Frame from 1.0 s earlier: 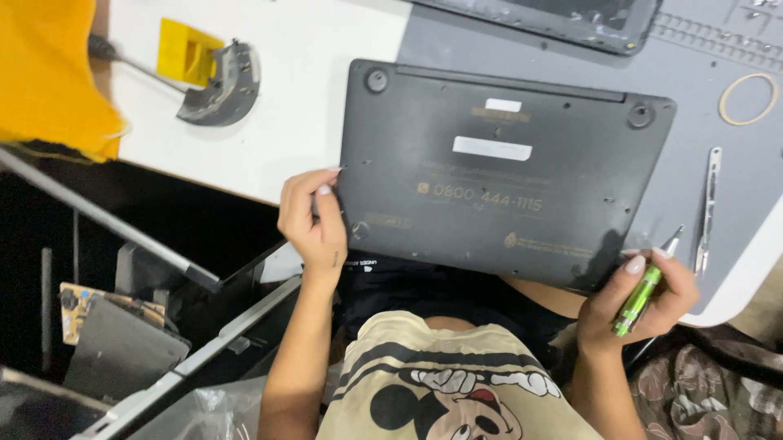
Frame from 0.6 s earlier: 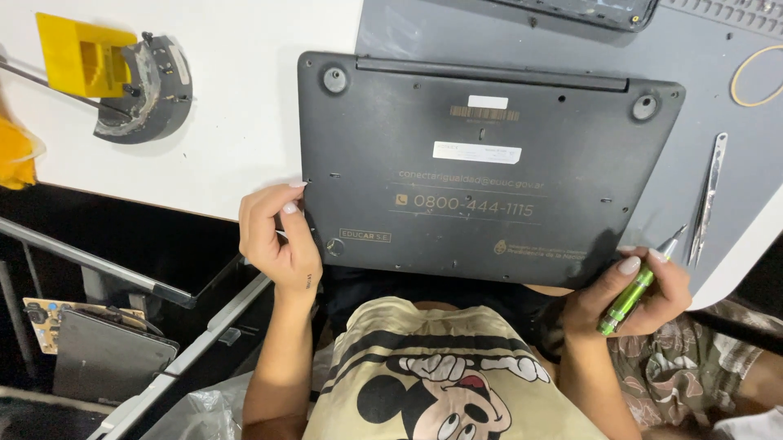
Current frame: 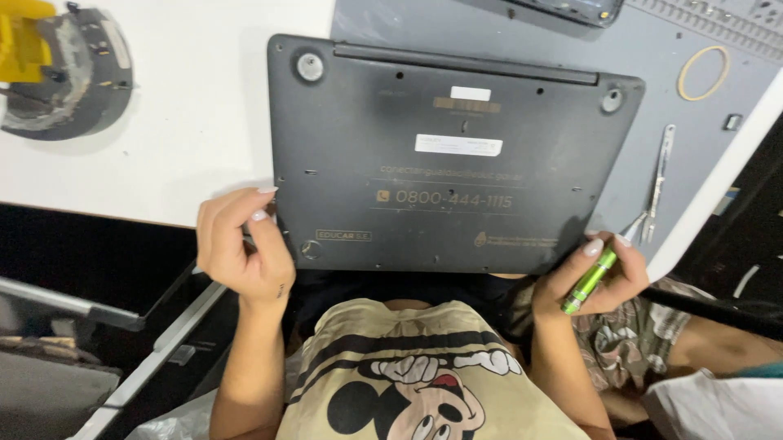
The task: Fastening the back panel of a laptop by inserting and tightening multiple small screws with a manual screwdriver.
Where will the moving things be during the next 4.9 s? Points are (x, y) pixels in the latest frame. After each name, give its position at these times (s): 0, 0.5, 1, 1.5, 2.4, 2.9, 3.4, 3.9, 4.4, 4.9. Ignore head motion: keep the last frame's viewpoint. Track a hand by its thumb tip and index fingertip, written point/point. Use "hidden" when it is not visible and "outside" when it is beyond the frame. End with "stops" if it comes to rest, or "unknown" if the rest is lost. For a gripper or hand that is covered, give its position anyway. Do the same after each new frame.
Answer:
green precision screwdriver: (596, 274) (593, 269) (678, 272) (539, 246) (510, 229) hidden hidden hidden hidden hidden
left hand: (249, 205)/(272, 195) (250, 205)/(273, 198) (246, 218)/(268, 207) (416, 243)/(428, 238) (409, 249)/(421, 247) (491, 271)/(535, 260) (509, 250)/(549, 251) (538, 266)/(546, 252) (524, 271)/(544, 274) (509, 256)/(544, 259)
right hand: (597, 242)/(618, 241) (597, 243)/(614, 240) (662, 241)/(673, 227) (515, 243)/(510, 220) (473, 215)/(478, 204) (481, 210)/(480, 209) (496, 221)/(479, 207) (498, 228)/(497, 219) (488, 229)/(489, 217) (472, 224)/(471, 206)

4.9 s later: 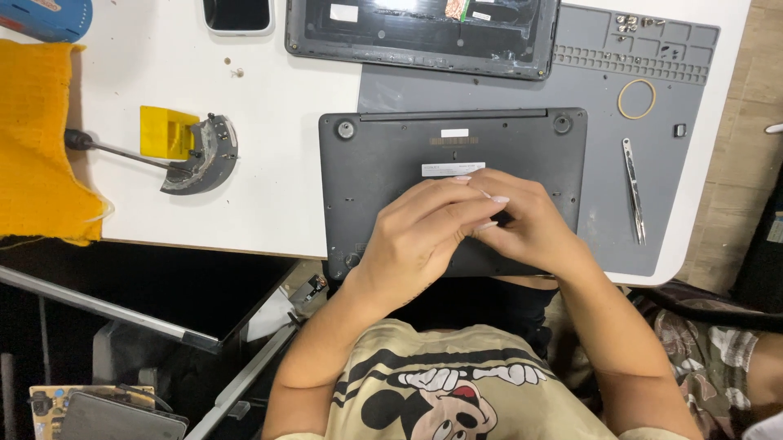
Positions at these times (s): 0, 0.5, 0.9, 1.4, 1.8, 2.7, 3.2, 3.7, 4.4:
green precision screwdriver: hidden hidden (516, 224) (516, 214) (503, 217) (473, 223) (474, 219) (479, 215) hidden
left hand: (482, 213)/(500, 203) (486, 229)/(511, 215) (511, 239)/(522, 213) (507, 225)/(510, 209) (494, 232)/(501, 218) (499, 233)/(506, 203) (506, 231)/(505, 207) (499, 219)/(492, 206) (498, 218)/(496, 193)
right hand: (466, 212)/(463, 199) (482, 215)/(469, 217) (487, 206)/(474, 205) (494, 206)/(482, 206) (487, 218)/(466, 200) (474, 213)/(469, 221) (462, 207)/(463, 206) (462, 216)/(459, 205) (457, 211)/(455, 204)

